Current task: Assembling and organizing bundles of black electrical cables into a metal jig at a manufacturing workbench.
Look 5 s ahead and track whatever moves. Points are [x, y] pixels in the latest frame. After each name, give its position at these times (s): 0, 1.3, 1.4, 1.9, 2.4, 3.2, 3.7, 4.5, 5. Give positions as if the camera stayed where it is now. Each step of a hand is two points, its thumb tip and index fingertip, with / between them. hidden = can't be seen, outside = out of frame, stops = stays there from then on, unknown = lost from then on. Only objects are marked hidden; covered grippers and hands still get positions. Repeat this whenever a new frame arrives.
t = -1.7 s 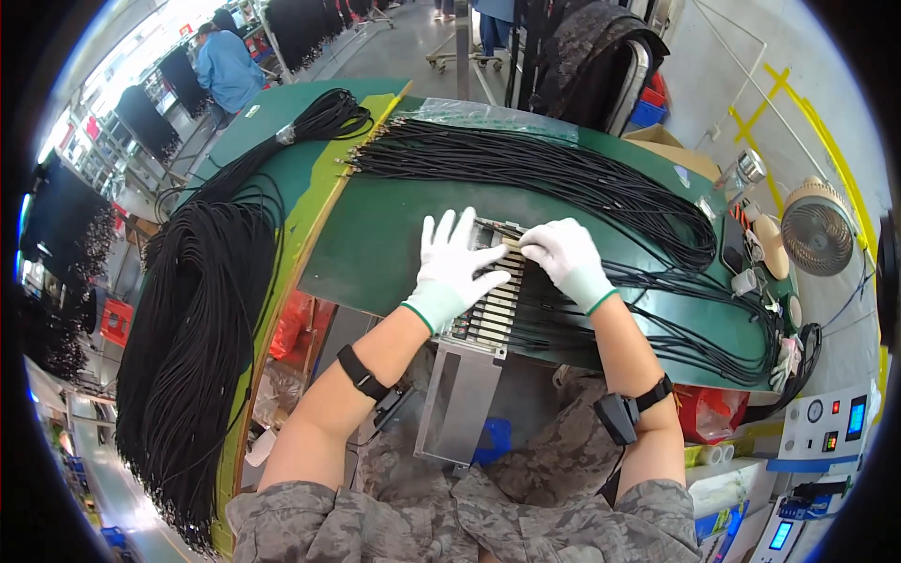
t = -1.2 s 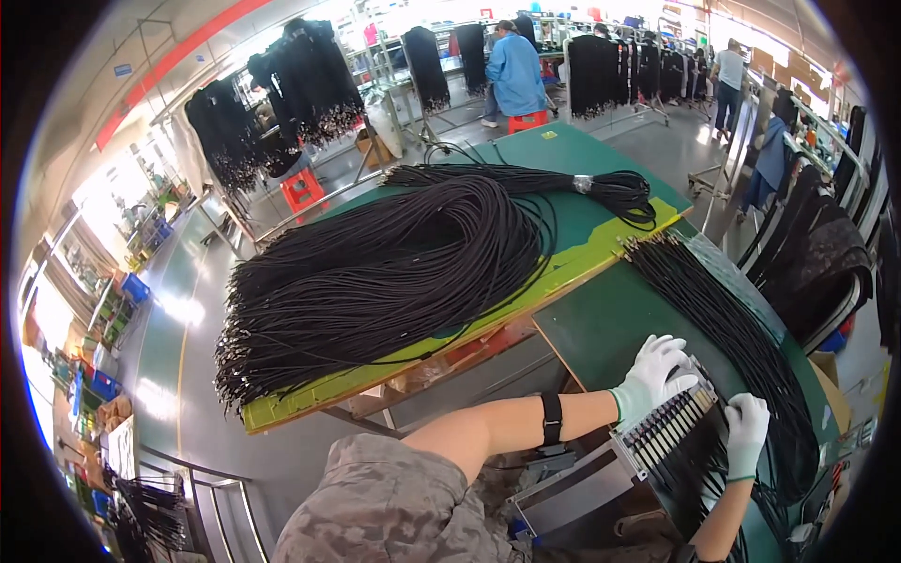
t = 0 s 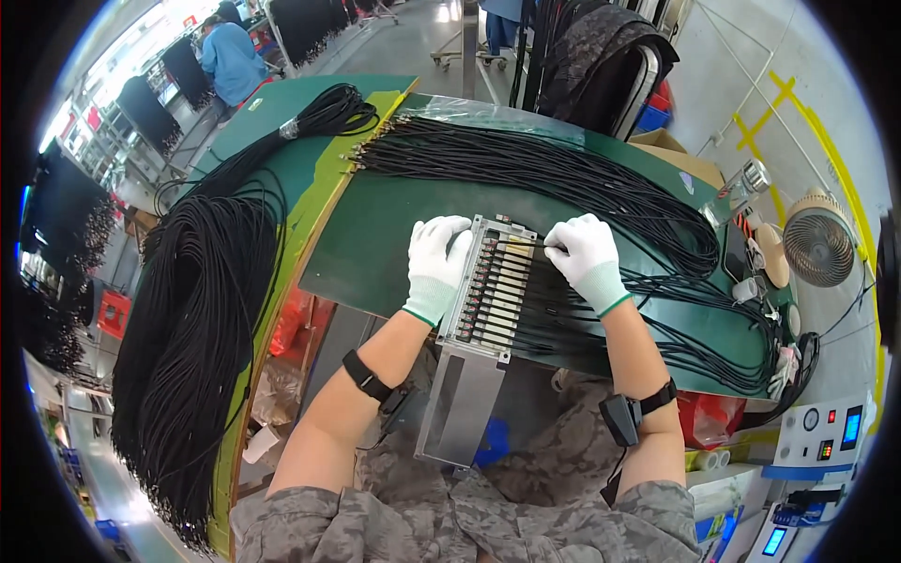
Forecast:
left hand: [463, 236]/[463, 226] [503, 266]/[507, 243] [503, 265]/[503, 245] [482, 244]/[482, 244] [464, 226]/[464, 223] [466, 227]/[467, 222] [468, 229]/[472, 221] [455, 242]/[461, 228] [456, 244]/[462, 230]
right hand: [548, 248]/[554, 246] [543, 239]/[550, 234] [549, 241]/[557, 238] [511, 251]/[514, 243] [542, 244]/[544, 242] [535, 250]/[522, 241] [493, 416]/[455, 403] [572, 317]/[573, 291] [712, 536]/[718, 531]

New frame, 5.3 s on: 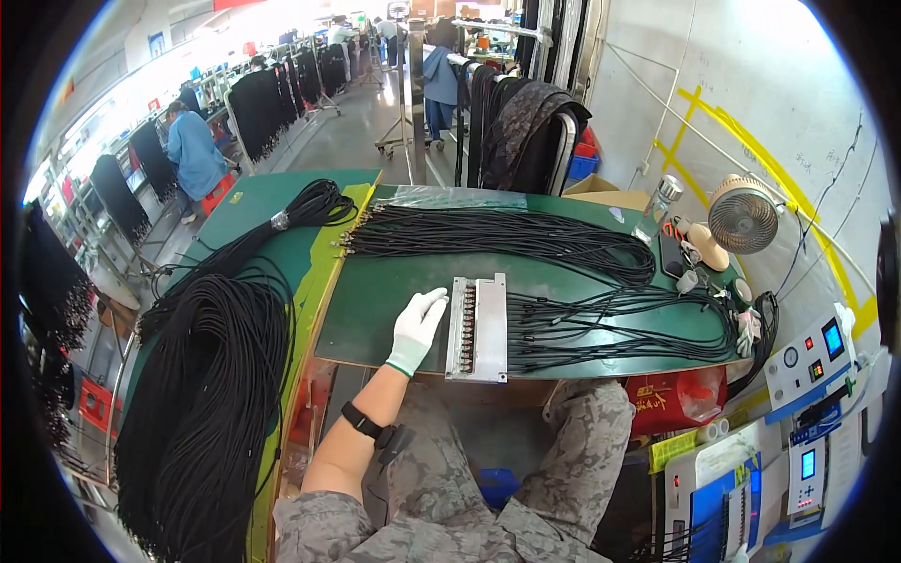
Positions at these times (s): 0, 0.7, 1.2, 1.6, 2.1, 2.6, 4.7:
metal cable jig with hinged lid: [477, 328] [477, 328] [480, 308] [487, 307] [641, 310] hidden [800, 489]
metal cable jig with hinged lid: [736, 524] [669, 404] [525, 360] [521, 362] [524, 366] [505, 306] [476, 294]
small bunch of black cables: [619, 329] [619, 329] [647, 315] [656, 317] [640, 357] [744, 529] [716, 527]
small bunch of black cables: [676, 540] [634, 487] [579, 425] [575, 428] [563, 441] [574, 413] [567, 412]
left hand: [440, 305]/[443, 293] [584, 435]/[594, 405] [497, 380]/[504, 369] [494, 383]/[499, 374] [488, 376]/[496, 362] [465, 302]/[471, 300] [434, 286]/[445, 288]
right hand: [745, 525]/[753, 523] [738, 380]/[724, 384] [495, 284]/[501, 261] [477, 280]/[495, 274] [703, 316]/[715, 297] unknown

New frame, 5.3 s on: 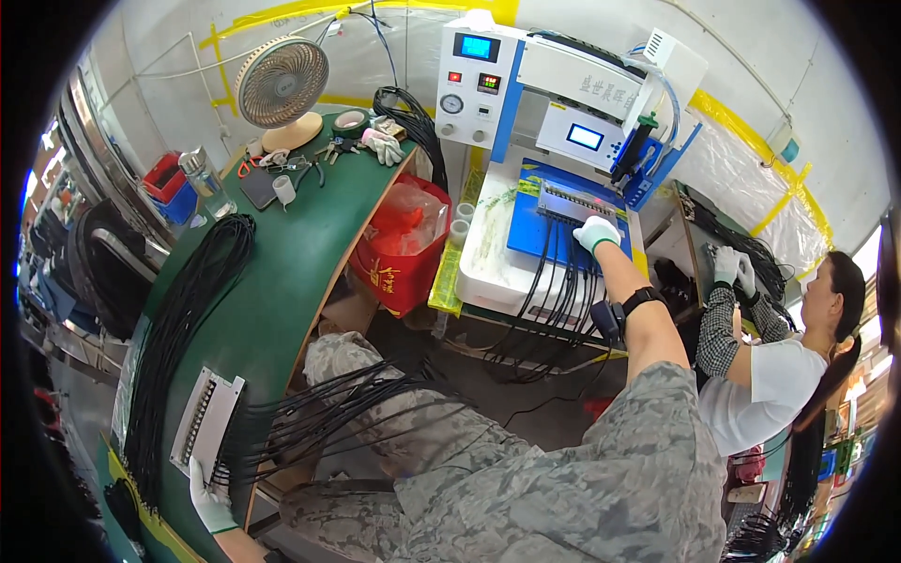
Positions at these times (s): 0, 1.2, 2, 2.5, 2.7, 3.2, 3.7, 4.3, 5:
metal cable jig with hinged lid: [206, 424] [231, 407] [234, 423] [235, 417] [241, 417] [234, 432] [234, 432] [248, 428] [223, 433]
small bunch of black cables: [331, 405] [331, 405] [316, 416] [298, 426] [306, 431] [325, 435] [262, 482] hidden hidden
left hand: [188, 456]/[196, 445] [244, 460]/[214, 458] [253, 484]/[208, 473] [256, 475]/[214, 461] [260, 478]/[217, 462] [285, 482]/[238, 455] [167, 515]/[180, 498] [219, 504]/[209, 500] outside
right hand: [578, 234]/[591, 233] [222, 350]/[237, 351] [291, 407]/[303, 423] [267, 423]/[276, 441] [293, 438]/[300, 451] [322, 451]/[330, 461] [371, 394]/[367, 385] [254, 409]/[215, 389] [246, 427]/[217, 419]

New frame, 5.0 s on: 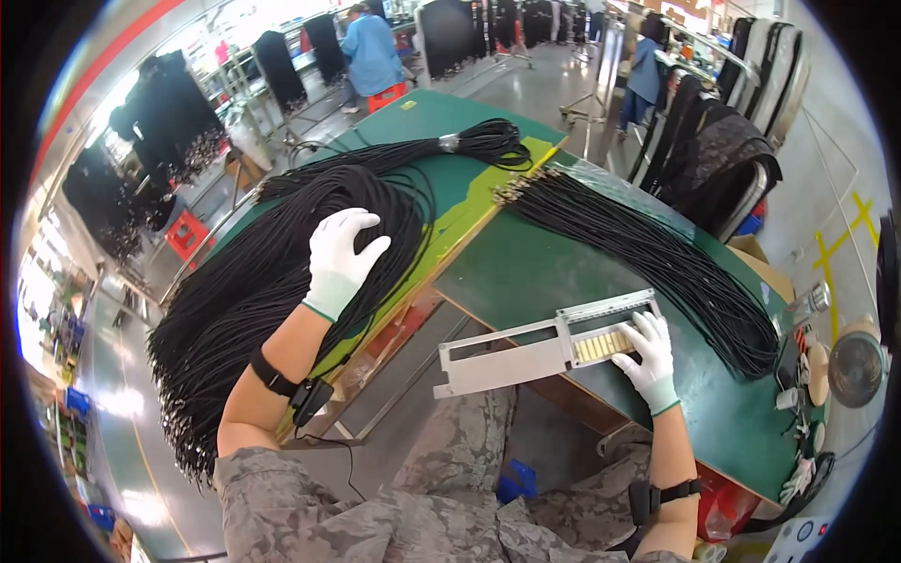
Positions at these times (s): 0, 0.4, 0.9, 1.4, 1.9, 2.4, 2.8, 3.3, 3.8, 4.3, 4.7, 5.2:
long looped bundle of black cables: [648, 258] [648, 258] [680, 275] [655, 272] [663, 301] [654, 286] [654, 286] [654, 286] [654, 286] [648, 270] stops
small roll of clear wrapping film: [787, 398] [787, 398] [787, 398] [787, 398] [775, 382] [758, 361] [735, 391] [734, 395] [728, 332] [725, 344] [729, 345] [737, 359]
left hand: [389, 244]/[380, 225] [514, 246]/[534, 195] [626, 296]/[664, 243] [701, 329]/[728, 283] [692, 349]/[710, 322] [740, 381]/[738, 371] [716, 395]/[712, 398] [703, 391]/[696, 392] [712, 352]/[706, 358] [718, 344]/[716, 350] [722, 345]/[720, 352] [720, 351]/[719, 361]
right hand: [616, 359]/[626, 327] [621, 357]/[636, 327] [708, 360]/[742, 314] [714, 325]/[728, 298] [781, 378]/[795, 374] [760, 373]/[765, 359] [741, 383]/[727, 365] [739, 385]/[733, 370] [725, 333]/[730, 332] [723, 339]/[717, 345] [729, 334]/[722, 345] [741, 343]/[728, 347]

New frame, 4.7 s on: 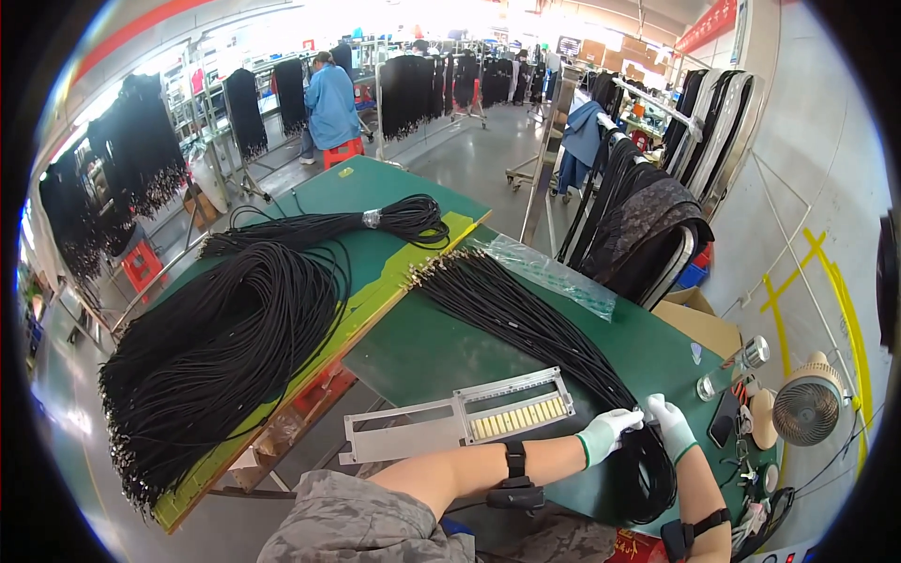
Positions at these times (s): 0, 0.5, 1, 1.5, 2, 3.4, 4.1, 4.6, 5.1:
long looped bundle of black cables: [563, 345] [555, 344] [557, 344] [564, 335] [563, 337] [549, 340] [565, 341] [550, 348] [582, 368]
small roll of clear wrapping film: [652, 410] [659, 423] [660, 418] [633, 440] [624, 442] [645, 412] [657, 422] stops
left hand: [639, 412]/[638, 419] [637, 419]/[636, 428] [647, 405]/[646, 414] [658, 394]/[655, 405] [652, 396]/[650, 400] [628, 426]/[626, 423] [638, 437]/[641, 421] [634, 420]/[622, 435] [623, 426]/[639, 421]
right hand: [651, 398]/[645, 408] [664, 407]/[649, 412] [652, 414]/[653, 413] [629, 453]/[621, 448] [625, 443]/[619, 450] [651, 407]/[646, 409] [650, 412]/[655, 408] [625, 446]/[629, 422] [661, 425]/[672, 400]

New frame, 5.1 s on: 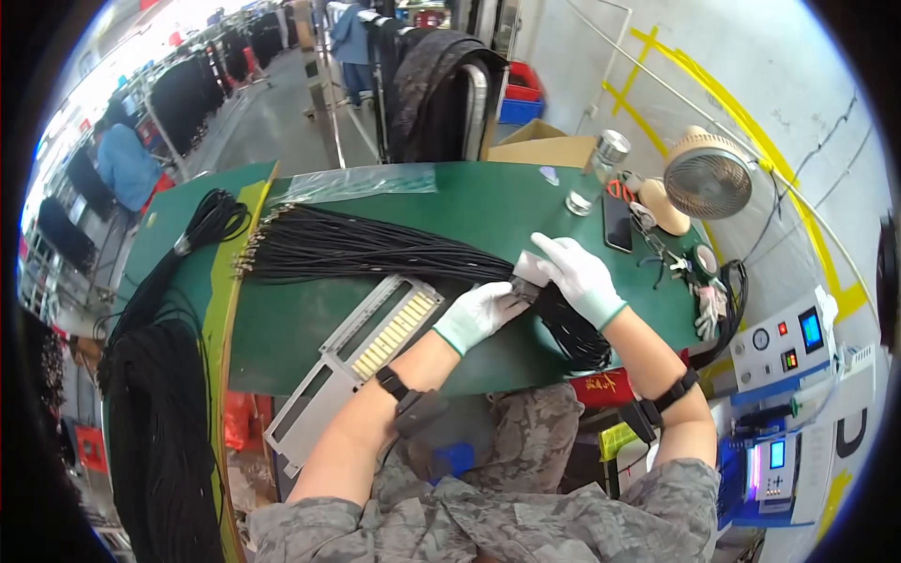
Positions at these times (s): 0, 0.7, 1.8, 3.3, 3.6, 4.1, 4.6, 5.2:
metal cable jig with hinged lid: [383, 329] [383, 329] [383, 329] [383, 329] [370, 338] [363, 315] [343, 327] [343, 327]
long looped bundle of black cables: [429, 255] [425, 253] [400, 241] [166, 270] [153, 277] stops
small roll of clear wrapping film: [532, 267] [518, 291] [558, 251] [554, 262] [554, 262] [554, 262] [554, 262] hidden
left hand: [506, 288]/[521, 273] [522, 296]/[525, 296] [471, 287]/[468, 261] [208, 398]/[213, 369] [306, 398]/[303, 377] [267, 403]/[255, 391] [160, 341]/[147, 351] [144, 355]/[147, 353]
right hand: [544, 267]/[539, 238] [510, 284]/[517, 269] [551, 258]/[556, 226] [251, 287]/[241, 253] [298, 331]/[279, 292] [397, 338]/[381, 301] [398, 314]/[391, 290] [401, 305]/[401, 263]

